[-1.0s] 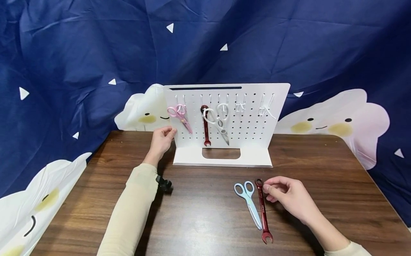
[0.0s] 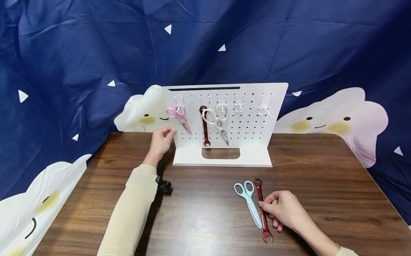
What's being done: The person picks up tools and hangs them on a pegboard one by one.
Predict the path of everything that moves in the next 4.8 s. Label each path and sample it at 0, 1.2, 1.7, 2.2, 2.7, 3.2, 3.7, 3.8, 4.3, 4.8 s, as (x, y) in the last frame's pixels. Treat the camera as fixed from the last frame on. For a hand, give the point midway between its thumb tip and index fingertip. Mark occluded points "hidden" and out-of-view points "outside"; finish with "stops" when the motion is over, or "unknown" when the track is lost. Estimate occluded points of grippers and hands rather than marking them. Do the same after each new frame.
red combination wrench: (263, 210) (266, 199) (265, 187) (261, 169) (255, 156) (249, 144) (247, 138) (247, 138) (243, 133) (239, 127)
right hand: (266, 206) (266, 195) (267, 181) (263, 165) (257, 152) (253, 142) (251, 135) (250, 135) (247, 132) (244, 127)

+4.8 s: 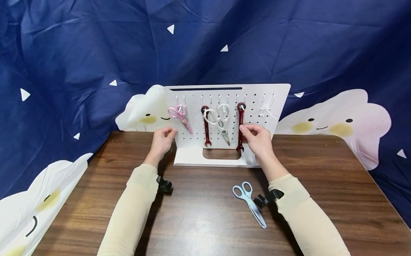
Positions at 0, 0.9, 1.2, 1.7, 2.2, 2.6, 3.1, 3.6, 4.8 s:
right hand: (245, 127) (251, 133) (252, 140) (256, 150) (260, 160) (262, 168) (261, 178) (259, 192) (259, 212)

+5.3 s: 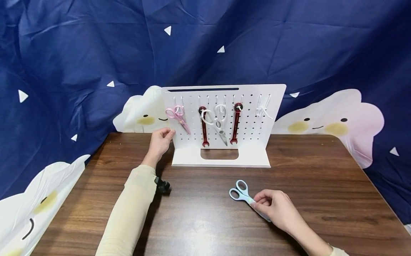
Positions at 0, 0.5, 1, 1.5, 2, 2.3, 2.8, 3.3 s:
light blue scissors: (250, 201) (251, 190) (261, 171) (268, 157) (274, 144) (273, 140) (269, 138) (263, 128)
right hand: (257, 205) (260, 194) (271, 176) (278, 162) (285, 150) (283, 145) (277, 142) (269, 133)

